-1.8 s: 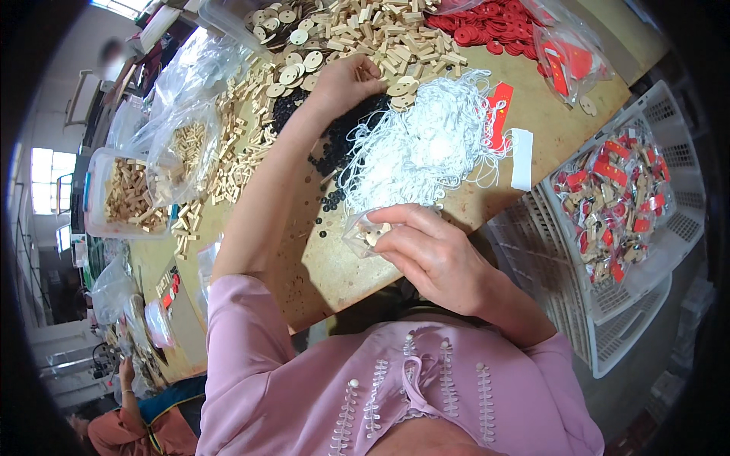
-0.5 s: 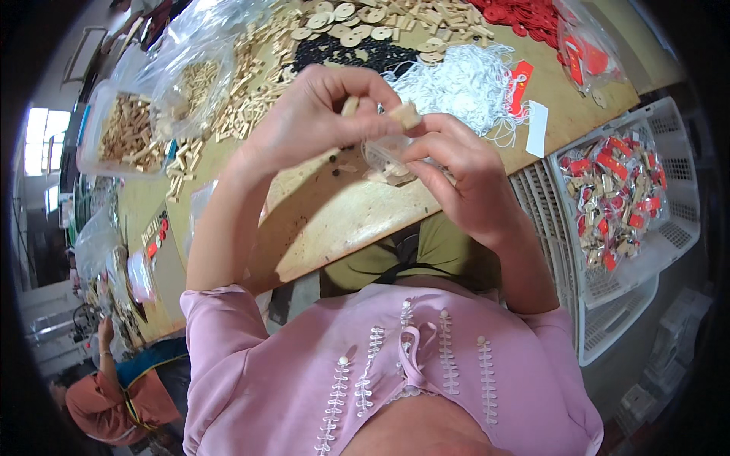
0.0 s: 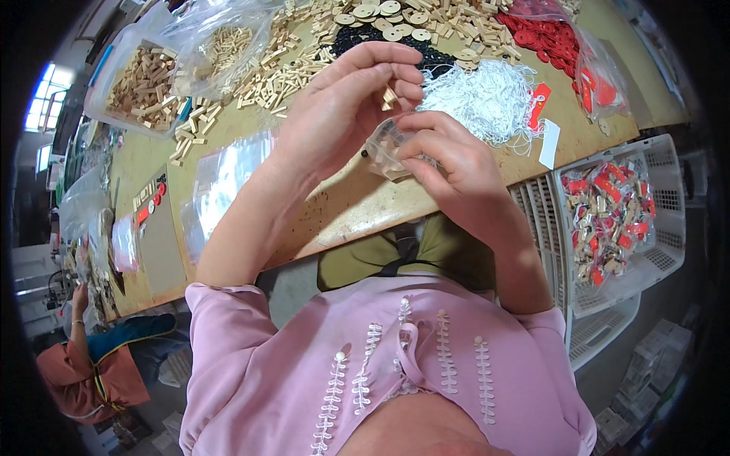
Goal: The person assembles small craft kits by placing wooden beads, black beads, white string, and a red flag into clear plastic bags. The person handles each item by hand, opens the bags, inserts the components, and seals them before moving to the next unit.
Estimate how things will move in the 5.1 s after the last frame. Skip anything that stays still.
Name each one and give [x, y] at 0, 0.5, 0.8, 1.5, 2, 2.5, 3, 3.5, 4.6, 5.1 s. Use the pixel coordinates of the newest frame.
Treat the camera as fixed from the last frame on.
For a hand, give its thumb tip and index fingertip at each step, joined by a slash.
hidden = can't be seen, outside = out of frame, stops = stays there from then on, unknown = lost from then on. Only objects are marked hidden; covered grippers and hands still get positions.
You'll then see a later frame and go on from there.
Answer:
clear zip bag: [388, 149] [402, 148] [427, 150] [442, 147] [440, 141] [442, 136] [422, 162] [426, 128] [422, 151] [407, 164]
red plastic discs: hidden hidden hidden hidden hidden [445, 117] [430, 121] [429, 119] [425, 136] [419, 151]
red flag sticker: hidden hidden hidden hidden hidden hidden hidden hidden [566, 137] [441, 110]
left hand: [388, 66]/[418, 57] [387, 125]/[394, 110] [414, 149]/[406, 141] [433, 172]/[433, 160] [433, 170]/[427, 159] [425, 155]/[429, 145] [422, 156]/[432, 139] [401, 134]/[407, 123] [405, 153]/[410, 142] [399, 164]/[405, 154]
right hand: [409, 161]/[408, 152] [418, 164]/[419, 156] [467, 131]/[462, 118] [541, 54]/[541, 55] [517, 44]/[525, 38] [465, 108]/[451, 95] [430, 116]/[411, 99] [527, 113]/[520, 103] [581, 139]/[580, 129] [486, 86]/[473, 72]

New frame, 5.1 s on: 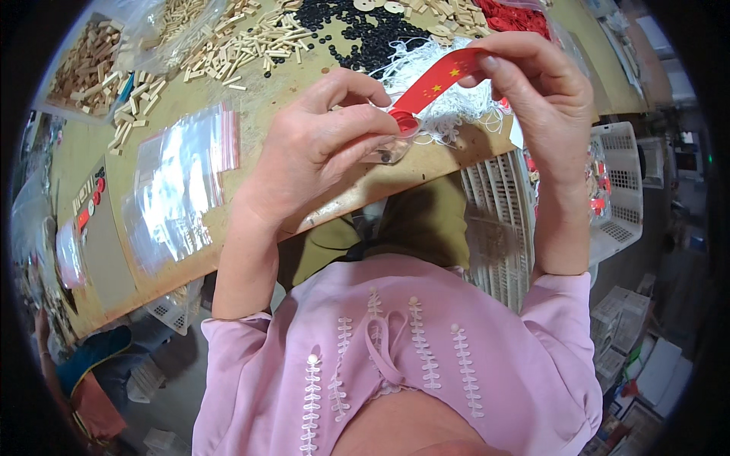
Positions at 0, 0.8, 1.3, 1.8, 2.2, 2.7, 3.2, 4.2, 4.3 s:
clear zip bag: [390, 137] [384, 133] [384, 134] [376, 134] [385, 124] [392, 125] [385, 154] [391, 164] [391, 165]
red plastic discs: [404, 123] hidden hidden hidden [393, 129] [401, 133] [398, 152] hidden hidden
red flag sticker: [436, 80] [407, 103] [395, 114] [384, 122] [389, 108] [395, 108] [390, 137] [387, 158] [387, 159]
left hand: [379, 137]/[388, 126] [377, 124]/[377, 113] [380, 116]/[373, 107] [383, 112]/[373, 84] [385, 143]/[373, 92] [380, 144]/[377, 87] [387, 127]/[393, 102] [388, 128]/[380, 118] [391, 129]/[383, 116]
right hand: [488, 61]/[476, 45] [435, 82]/[429, 86] [415, 106]/[415, 111] [393, 114]/[398, 113] [398, 112]/[405, 111] [399, 111]/[401, 105] [406, 133]/[406, 136] [403, 133]/[402, 130] [405, 132]/[403, 128]

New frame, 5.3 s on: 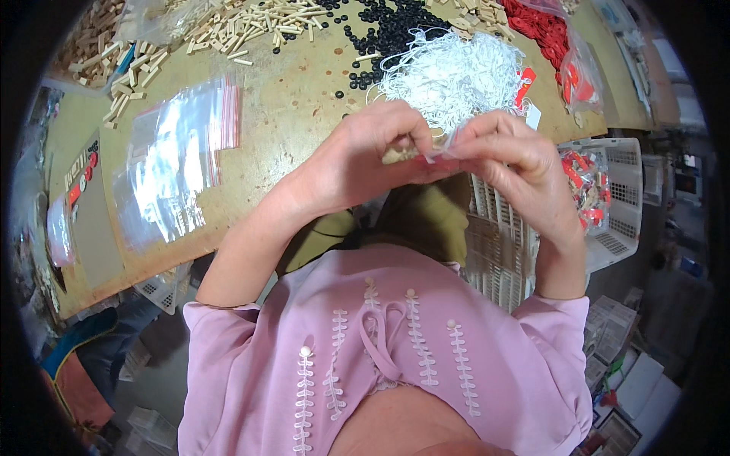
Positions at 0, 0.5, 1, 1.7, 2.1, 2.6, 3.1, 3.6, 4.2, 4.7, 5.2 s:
clear zip bag: [431, 157] [467, 170] [457, 142] [430, 151] [424, 151] [385, 146] [387, 149] [379, 147] [375, 153] [352, 150] [342, 147]
red flag sticker: [450, 164] [473, 172] [463, 147] [439, 149] [435, 151] [386, 149] [390, 150] [384, 149] [369, 145] [354, 143] [345, 145]
white string bundle: hidden hidden [414, 21] [289, 104] [288, 106] [331, 98] [296, 68] [315, 140] [397, 142] [343, 155] [358, 143]
white string bundle: hidden hidden hidden [299, 86] [302, 86] [346, 130] [331, 71] [307, 67] stops
left hand: [425, 173]/[422, 152] [391, 92]/[392, 92] [400, 32]/[396, 28] [274, 120]/[262, 124] [266, 131]/[257, 121] [299, 65]/[301, 45] [289, 38]/[298, 24] [304, 146]/[298, 126] [356, 149]/[370, 132] [340, 178]/[339, 123] [342, 127]/[342, 122]
right hand: [468, 166]/[454, 154] [486, 184]/[487, 173] [468, 168]/[475, 160] [449, 165]/[453, 157] [448, 167]/[453, 160] [401, 168]/[405, 161] [404, 169]/[410, 163] [401, 168]/[403, 161] [371, 171]/[366, 161] [371, 163]/[366, 154] [360, 141]/[358, 135]

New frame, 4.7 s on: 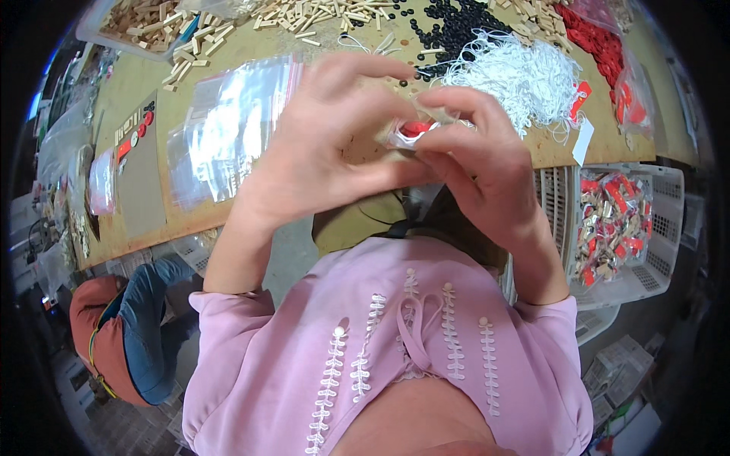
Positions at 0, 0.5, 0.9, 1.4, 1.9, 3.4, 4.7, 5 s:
clear zip bag: [413, 135] [403, 130] [413, 120] [418, 134] [414, 142] hidden hidden hidden
red flag sticker: [415, 128] [406, 129] [398, 129] [403, 137] [389, 138] hidden hidden hidden
white string bundle: [404, 138] [418, 129] [429, 122] [431, 129] [428, 138] hidden hidden hidden
left hand: [398, 160]/[403, 107] [405, 112]/[405, 107] [397, 98]/[395, 95] [394, 103]/[391, 100] [413, 106]/[406, 102] [377, 148]/[371, 146] [394, 158]/[387, 147] [374, 143]/[380, 131]
right hand: [429, 149]/[425, 140] [420, 128]/[419, 122] [450, 98]/[439, 86] [441, 101]/[432, 95] [437, 102]/[430, 100] [630, 221]/[626, 195] [399, 140]/[400, 154] [400, 149]/[407, 172]

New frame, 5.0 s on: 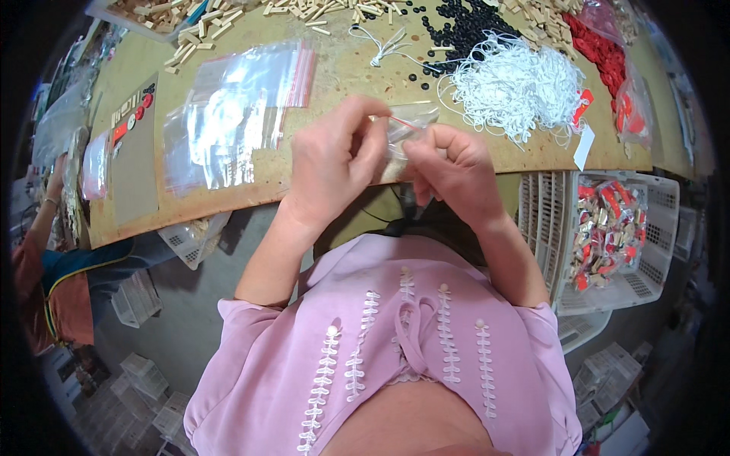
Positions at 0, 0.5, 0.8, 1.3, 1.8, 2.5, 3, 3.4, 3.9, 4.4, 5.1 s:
clear zip bag: [405, 135] [381, 147] [373, 153] [391, 135] [383, 115] [397, 121] [391, 117] [398, 119] [392, 125] [395, 125] [408, 119]
wooden sticks: hidden hidden hidden hidden [365, 106] [402, 124] [389, 118] [387, 124] [384, 131] [385, 131] [400, 124]
drilled wooden blocks: hidden hidden hidden hidden hidden hidden hidden [388, 94] [405, 125] [406, 125] [418, 118]
thin wooden dowels: hidden hidden hidden hidden hidden hidden hidden hidden hidden [329, 32] [371, 26]
left hand: [382, 135]/[389, 122] [370, 176]/[358, 168] [227, 62]/[234, 38] [221, 35]/[212, 31] [346, 119]/[348, 99] [296, 17]/[289, 12] [299, 14]/[285, 11] [387, 99]/[388, 83] [319, 33]/[310, 25] [319, 32]/[318, 24] [359, 40]/[359, 35]
right hand: [409, 143]/[414, 166] [405, 169]/[397, 150] [418, 165]/[405, 158] [432, 165]/[422, 156] [401, 141]/[392, 126] [428, 139]/[422, 128] [423, 129]/[419, 121] [414, 125]/[406, 115] [428, 143]/[423, 132] [433, 143]/[430, 134] [440, 131]/[436, 128]

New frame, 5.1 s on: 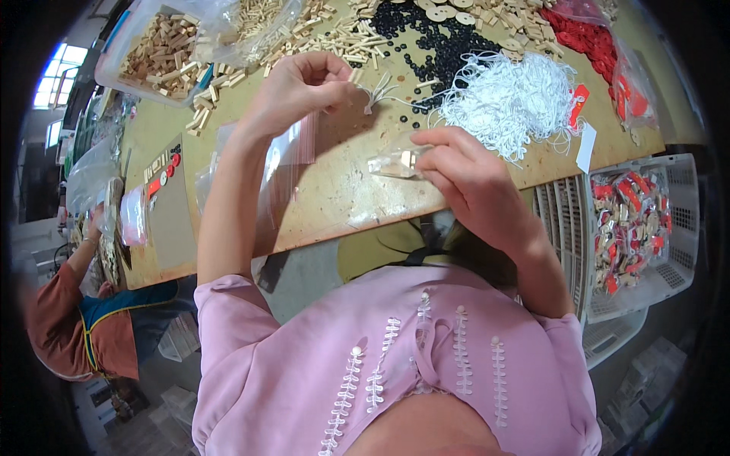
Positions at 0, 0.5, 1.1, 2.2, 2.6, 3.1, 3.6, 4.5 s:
clear zip bag: [398, 163] [400, 156] [424, 170] [414, 174] [412, 175] stops
drilled wooden blocks: [407, 160] [408, 157] [434, 171] hidden hidden hidden hidden hidden
handful of black beads: hidden hidden [436, 56] [405, 67] [405, 67] stops
left hand: [346, 94]/[346, 89] [386, 106]/[390, 95] [450, 68]/[445, 52] [371, 38]/[417, 42] [373, 40]/[417, 46] [377, 40]/[421, 49] [401, 49]/[417, 46] [396, 54]/[422, 52]
right hand: [429, 169]/[425, 166] [431, 170]/[422, 164] [455, 192]/[449, 181] [451, 186]/[448, 180] [448, 187]/[446, 180] unknown

